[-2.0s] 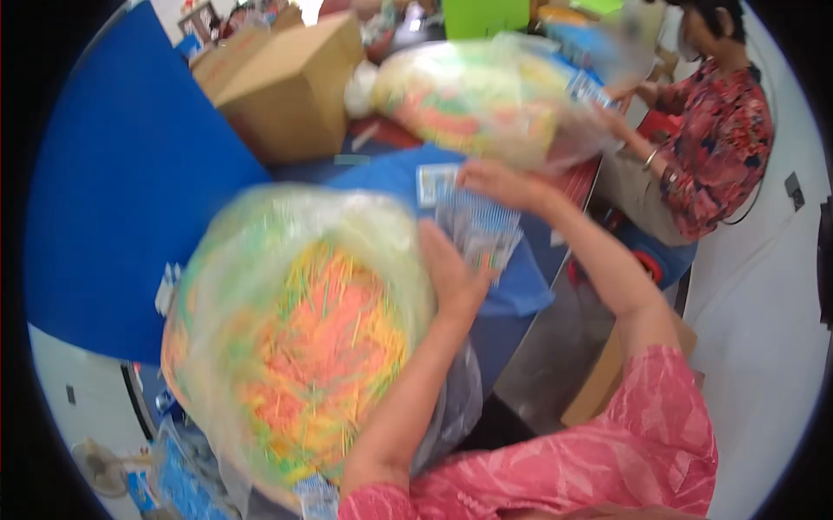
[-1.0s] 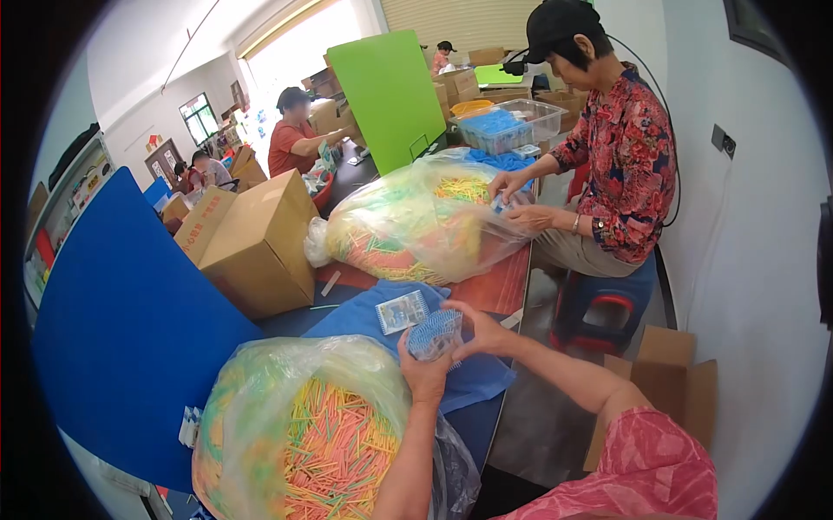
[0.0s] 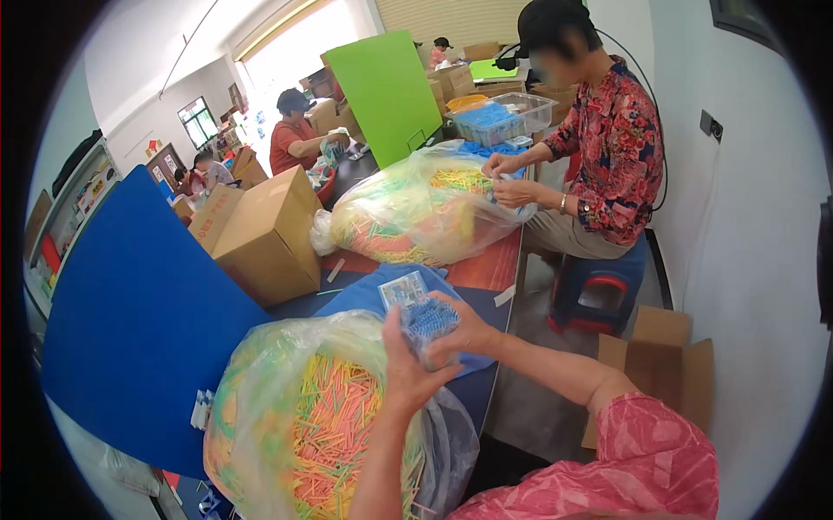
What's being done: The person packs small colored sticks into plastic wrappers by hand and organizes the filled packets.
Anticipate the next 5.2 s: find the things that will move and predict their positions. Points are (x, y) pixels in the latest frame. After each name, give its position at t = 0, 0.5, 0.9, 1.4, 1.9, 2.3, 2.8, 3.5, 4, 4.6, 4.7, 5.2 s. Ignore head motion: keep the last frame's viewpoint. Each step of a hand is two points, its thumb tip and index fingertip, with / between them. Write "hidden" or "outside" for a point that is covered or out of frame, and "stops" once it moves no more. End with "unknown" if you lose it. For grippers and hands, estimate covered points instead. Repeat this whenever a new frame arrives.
stack of filled blue-striped packets: (429, 326) (299, 501) outside outside outside outside outside hidden hidden hidden hidden hidden
left hand: (455, 366)/(390, 310) outside/(259, 501) outside outside outside outside outside outside unknown
right hand: (426, 355)/(415, 307) outside/(273, 481) outside outside outside outside outside outside outside (343, 449)/(327, 420) (429, 456)/(421, 438) (518, 455)/(519, 458)

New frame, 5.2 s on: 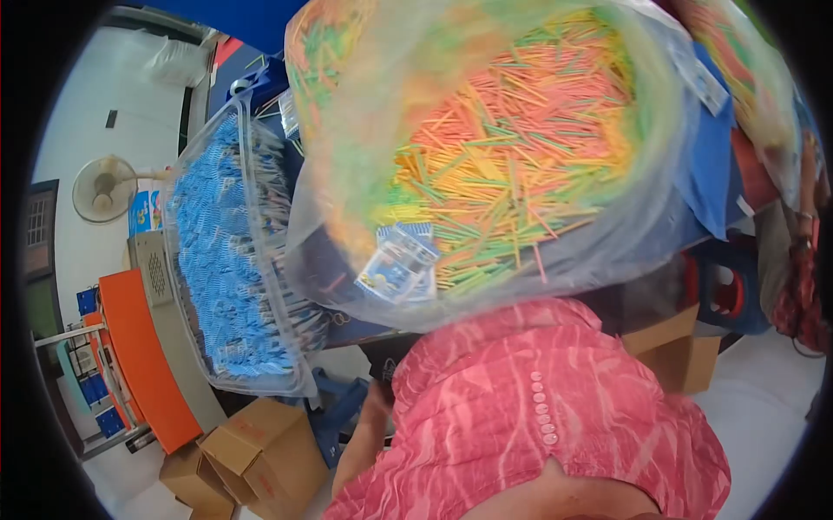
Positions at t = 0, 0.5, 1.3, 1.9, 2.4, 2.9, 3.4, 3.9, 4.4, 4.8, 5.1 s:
left hand: (357, 363)/(385, 354) (389, 357)/(400, 357) (436, 348)/(437, 353) (386, 274)/(391, 277) (389, 268)/(390, 272) (401, 276)/(406, 279) (458, 301)/(456, 303) (630, 266)/(642, 228) (642, 255)/(649, 210) (524, 260)/(514, 229) (416, 269)/(372, 242)
right hand: (585, 286)/(577, 287) (629, 269)/(624, 273) (640, 302)/(653, 262) (582, 232)/(592, 228) (580, 229)/(589, 226) (595, 235)/(605, 234) (624, 265)/(626, 260) (645, 208)/(644, 177) (658, 184)/(661, 179) (638, 139)/(630, 129) (612, 163)/(604, 141)

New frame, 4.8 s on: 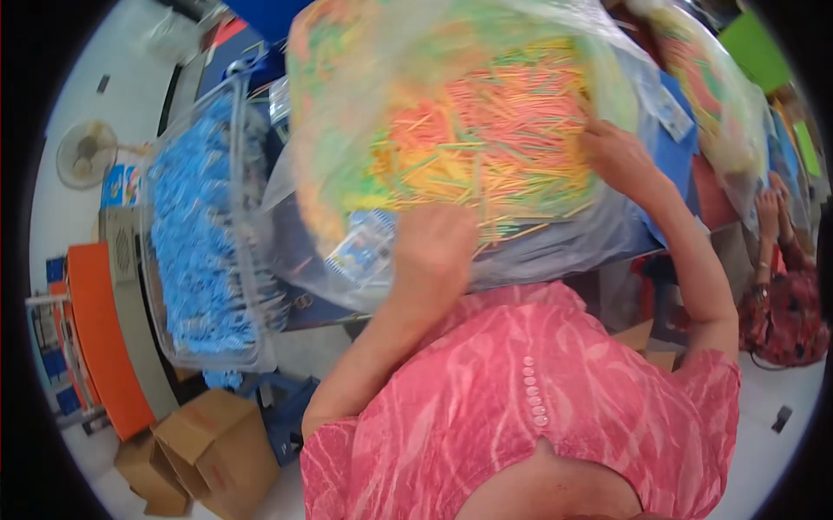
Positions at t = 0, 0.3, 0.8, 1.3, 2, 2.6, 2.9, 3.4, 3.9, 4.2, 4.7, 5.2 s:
blue-striped plastic wrapper: (361, 247) (374, 243) (369, 237) (362, 237) (498, 233) (519, 235) (565, 212) (548, 252) (525, 255) (535, 268) (520, 265) (488, 203)
small bunch of orange sticks: hidden hidden hidden hidden hidden (579, 130) (573, 133) (533, 194) hidden hidden hidden (582, 209)
left hand: (480, 248)/(472, 219) (380, 254)/(343, 224) (360, 239)/(350, 238) (345, 243)/(339, 234) (491, 237)/(485, 237) (510, 236)/(508, 238) (543, 199)/(541, 192) (541, 247)/(542, 241) (520, 249)/(521, 246) (527, 259)/(532, 245) (516, 254)/(526, 246) (478, 206)/(485, 203)
right hand: (594, 154)/(587, 145) (566, 170)/(560, 151) (407, 248)/(395, 205) (379, 245)/(369, 212) (580, 153)/(580, 147) (581, 144)/(584, 141) (567, 134)/(575, 137) (528, 205)/(503, 146) (508, 205)/(521, 197) (495, 216)/(516, 206) (563, 205)/(593, 222) (569, 164)/(593, 187)

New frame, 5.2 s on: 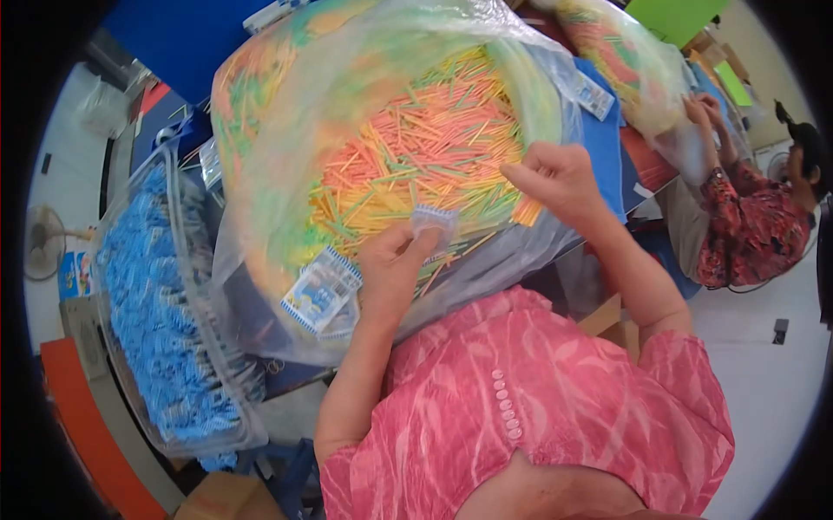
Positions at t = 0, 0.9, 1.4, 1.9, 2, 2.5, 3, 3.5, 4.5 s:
blue-striped plastic wrapper: (433, 226) (474, 240) (502, 223) (605, 122) stops
small bunch of orange sticks: (527, 208) (486, 236) (507, 230) (606, 125) (606, 124) stops
small bunch of orange sticks: hidden hidden hidden hidden hidden hidden (508, 129) (478, 162) (426, 180)
left hand: (424, 231)/(430, 227) (471, 238)/(479, 235) (500, 211)/(510, 209) (486, 231)/(488, 217) (488, 233)/(489, 219) (485, 234)/(484, 220) (473, 211)/(473, 202) (502, 190)/(501, 171) (447, 167)/(461, 182)
right hand: (504, 168)/(532, 184) (472, 215)/(479, 191) (526, 211)/(521, 194) (610, 99)/(612, 88) (578, 101)/(577, 89) (506, 142)/(503, 143) (520, 134)/(520, 129) (480, 178)/(480, 179) (498, 158)/(499, 159)

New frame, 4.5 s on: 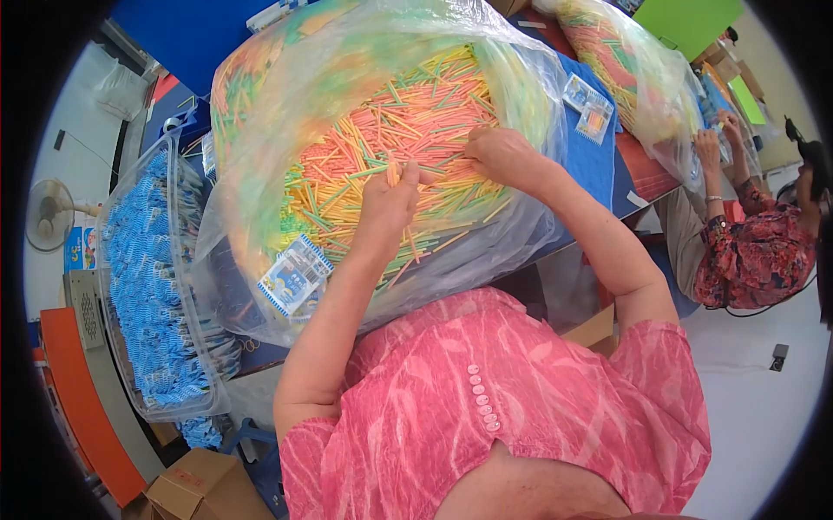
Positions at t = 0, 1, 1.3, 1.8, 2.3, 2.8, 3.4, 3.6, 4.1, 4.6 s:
blue-striped plastic wrapper: (294, 274) (294, 274) (294, 274) (304, 263) (289, 272) (275, 277) (358, 254) (381, 228) (405, 228) (413, 213)
small bunch of orange sticks: (394, 175) (411, 208) (422, 191) (444, 208) (419, 241) (415, 245) (414, 261) (439, 241) (439, 208) (418, 194)
left hand: (414, 163)/(430, 178) (422, 181)/(431, 170) (440, 208)/(434, 194) (314, 276)/(285, 245) (282, 279)/(262, 263) (251, 275)/(244, 266) (344, 243)/(354, 247) (365, 234)/(371, 237) (384, 236)/(387, 228) (404, 222)/(412, 217)
right hand: (476, 157)/(478, 158) (426, 235)/(378, 177) (408, 225)/(394, 180) (416, 199)/(436, 203) (396, 221)/(422, 221) (389, 226)/(417, 224) (375, 255)/(410, 236) (408, 232)/(437, 227) (399, 171)/(432, 178) (415, 186)/(432, 178)

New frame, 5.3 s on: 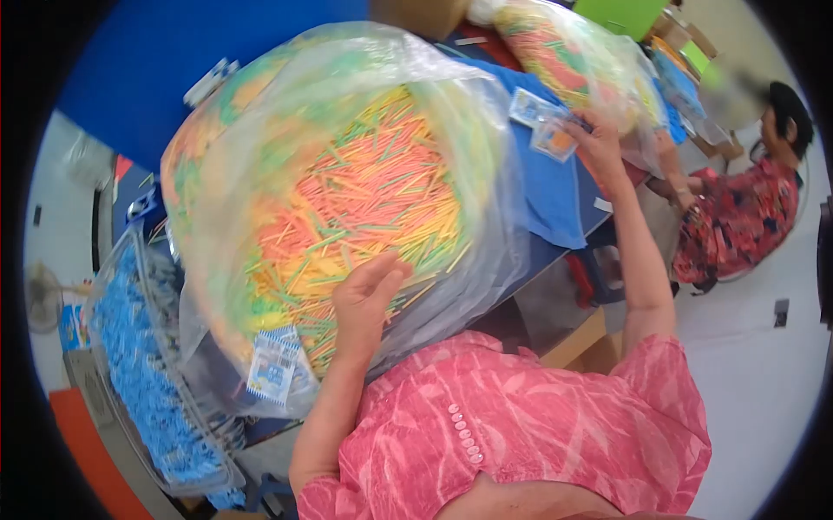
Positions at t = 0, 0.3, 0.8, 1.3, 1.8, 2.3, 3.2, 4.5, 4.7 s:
small bunch of orange sticks: hidden hidden hidden (392, 153) (365, 227) (370, 249) (351, 252) (353, 238) (352, 248)
left hand: (394, 273)/(392, 254) (391, 272)/(390, 254) (381, 269)/(383, 252) (370, 193)/(366, 185) (372, 216)/(382, 228) (390, 247)/(395, 256) (333, 234)/(366, 234) (319, 211)/(343, 216) (310, 221)/(338, 224)
right hand: (568, 126)/(566, 113) (474, 143)/(468, 127) (394, 176)/(395, 168) (392, 169)/(406, 169) (373, 251)/(369, 230) (355, 238)/(360, 232) (417, 228)/(418, 227) (370, 233)/(372, 208) (356, 266)/(354, 246)

